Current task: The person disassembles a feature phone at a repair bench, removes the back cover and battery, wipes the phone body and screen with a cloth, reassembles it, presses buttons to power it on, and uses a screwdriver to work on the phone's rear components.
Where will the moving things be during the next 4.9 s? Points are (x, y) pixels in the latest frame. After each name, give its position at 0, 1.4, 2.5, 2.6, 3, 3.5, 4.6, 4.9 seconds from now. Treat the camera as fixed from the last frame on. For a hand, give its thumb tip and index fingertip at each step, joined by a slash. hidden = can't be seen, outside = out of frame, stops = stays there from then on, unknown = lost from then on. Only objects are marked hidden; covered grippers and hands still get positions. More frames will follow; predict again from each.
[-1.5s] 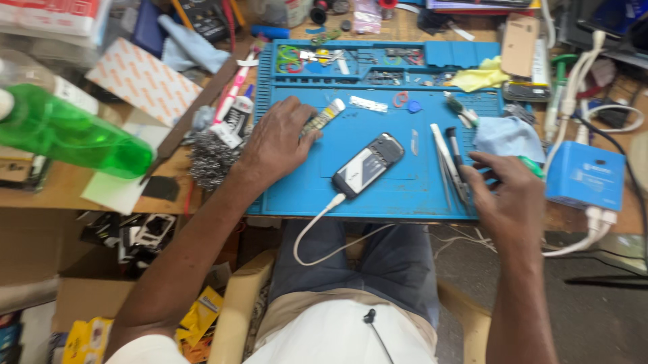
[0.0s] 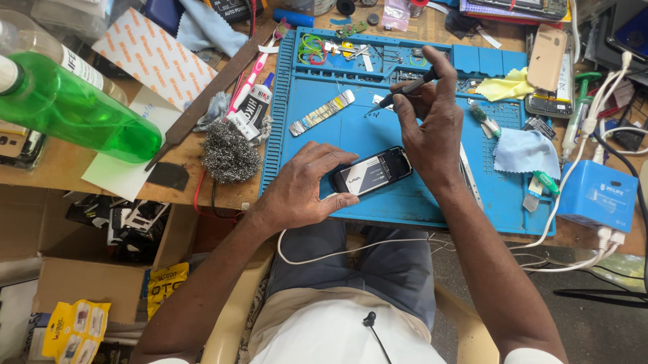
black and silver precision screwdriver: (405, 91) (463, 180) (466, 186) (467, 184) (462, 183) (460, 179) (444, 146) (445, 153)
left hand: (356, 204)/(355, 159) (371, 198)/(396, 168) (387, 194)/(411, 171) (387, 194)/(411, 171) (385, 193)/(405, 169) (379, 196)/(408, 168) stops
right hand: (398, 97)/(430, 53) (456, 184)/(509, 172) (455, 188)/(512, 178) (458, 187)/(514, 177) (451, 185)/(506, 173) (448, 180)/(501, 164) (421, 158)/(449, 114) (419, 163)/(448, 118)

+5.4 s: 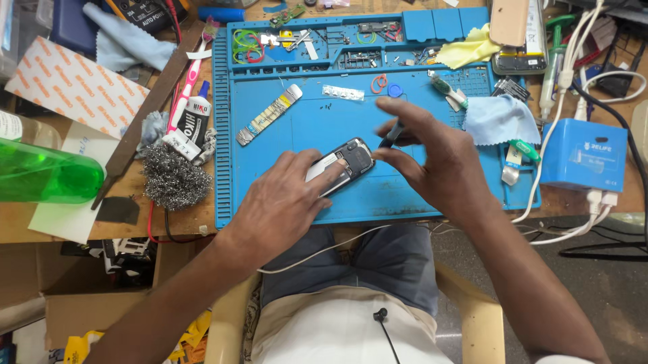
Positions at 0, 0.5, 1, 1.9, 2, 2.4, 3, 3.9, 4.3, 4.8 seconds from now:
black and silver precision screwdriver: (392, 133) (407, 87) (349, 66) (423, 113) (423, 114) (420, 114) (418, 117) (412, 124) stops
left hand: (324, 205)/(339, 161) (319, 205)/(317, 163) stops
right hand: (377, 155)/(383, 101) (390, 100)/(429, 42) (342, 84)/(351, 24) (413, 124)/(456, 77) (411, 124)/(451, 78) (408, 124)/(445, 77) (407, 127)/(447, 79) (400, 135)/(438, 90) (400, 136)/(436, 93) (395, 136)/(427, 94)

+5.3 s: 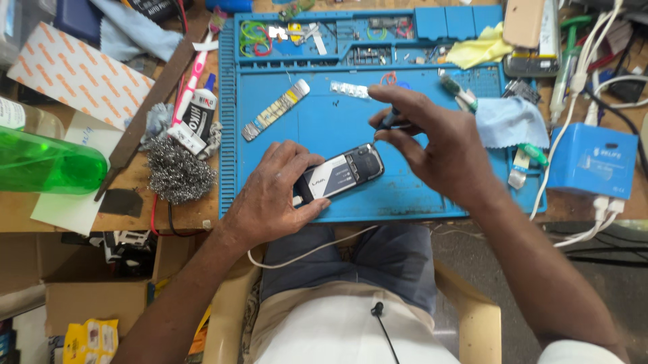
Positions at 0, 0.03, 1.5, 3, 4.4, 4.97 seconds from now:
black and silver precision screwdriver: (391, 119) (396, 121) (396, 123) (384, 64) (411, 165) (430, 171)
left hand: (324, 204)/(319, 160) (324, 204)/(319, 160) (315, 209)/(311, 164) (316, 207)/(312, 162) (324, 218)/(323, 172) (322, 209)/(315, 163)
right hand: (375, 137)/(379, 85) (373, 138)/(380, 86) (372, 135)/(380, 81) (380, 66)/(412, 9) (396, 166)/(444, 150) (413, 174)/(473, 160)

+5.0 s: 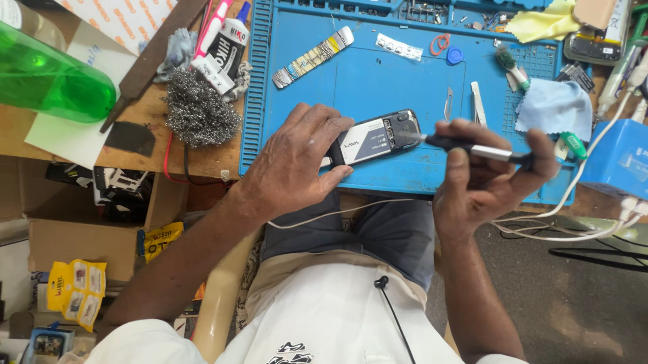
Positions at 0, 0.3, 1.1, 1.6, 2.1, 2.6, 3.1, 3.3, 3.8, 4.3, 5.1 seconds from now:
black and silver precision screwdriver: (474, 148) (448, 140) (487, 158) (489, 163) (403, 181) (394, 182) (365, 178) (340, 174) (330, 187) (341, 175) (560, 98)
Lava phone battery: (364, 142) (365, 143) (364, 146) (362, 142) (365, 139) (367, 138) (364, 135) (374, 123) (367, 126) (360, 128) (365, 137)
left hand: (349, 173)/(350, 122) (346, 172)/(350, 121) (345, 174)/(354, 126) (341, 177)/(350, 120) (328, 157)/(344, 146) (321, 154)/(342, 147) (323, 166)/(343, 146) (316, 161)/(342, 146) (312, 160)/(343, 147) (313, 158)/(343, 145) (357, 163)/(363, 123)
right hand: (454, 149)/(525, 141) (437, 148)/(500, 135) (478, 162)/(556, 165) (479, 163)/(553, 171) (394, 178)/(444, 162) (393, 179)/(439, 163) (369, 172)/(386, 137) (342, 169)/(338, 133) (338, 168)/(329, 128) (340, 160)/(347, 118) (520, 111)/(606, 34)

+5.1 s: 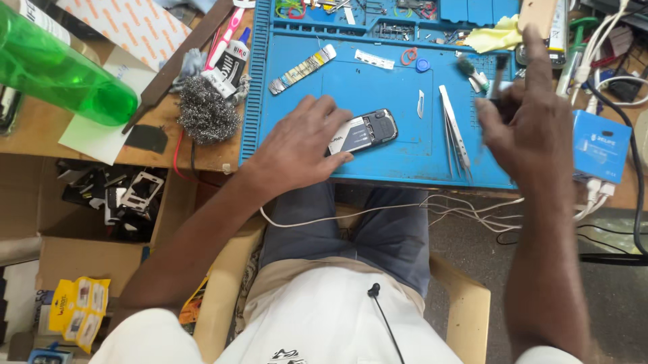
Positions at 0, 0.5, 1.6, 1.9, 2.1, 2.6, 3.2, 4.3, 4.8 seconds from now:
black feature phone: (359, 132) (342, 86) (324, 106) (337, 117) (339, 120) (320, 103) (292, 93) (287, 91) (293, 92)
black and silver precision screwdriver: (498, 81) (485, 131) (485, 131) (485, 131) (485, 131) (485, 131) (489, 116) (400, 38) (404, 45)
Lava phone battery: (350, 136) (342, 101) (328, 125) (337, 137) (340, 136) (471, 87) (454, 98) stops
left hand: (342, 156)/(346, 120) (346, 99)/(351, 85) (294, 105)/(329, 93) (313, 119)/(334, 96) (315, 116)/(340, 94) (294, 97)/(324, 78) (305, 115)/(289, 65) (300, 104)/(283, 65) (303, 105)/(293, 67)
right hand: (478, 103)/(532, 33) (388, 171)/(379, 171) (380, 135)/(375, 119) (361, 126)/(347, 103) (364, 136)/(350, 102) (487, 92)/(496, 63) (482, 121)/(492, 107) (407, 53)/(453, 6) (417, 60)/(473, 20)

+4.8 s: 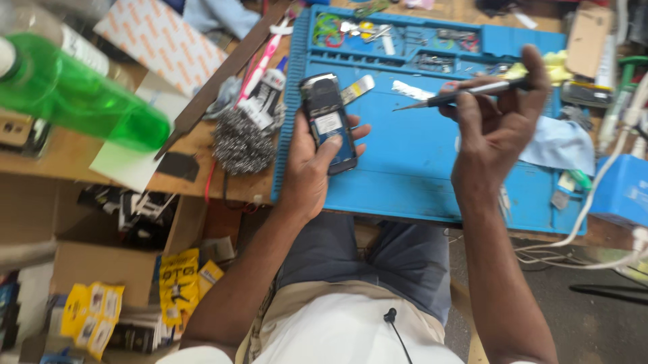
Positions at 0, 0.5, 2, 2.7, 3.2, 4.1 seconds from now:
black feature phone: (328, 123) (335, 125) (336, 125) (309, 94) outside (366, 33)
black and silver precision screwdriver: (461, 94) (421, 132) (377, 149) hidden hidden hidden
left hand: (339, 138)/(329, 97) (347, 136)/(341, 108) (349, 138)/(343, 111) (322, 111)/(302, 83) (366, 24)/outside (384, 51)/(369, 8)
right hand: (462, 98)/(527, 61) (420, 135)/(484, 104) (379, 155)/(395, 131) (362, 132)/(353, 103) (390, 47)/(418, 12) (404, 80)/(426, 27)

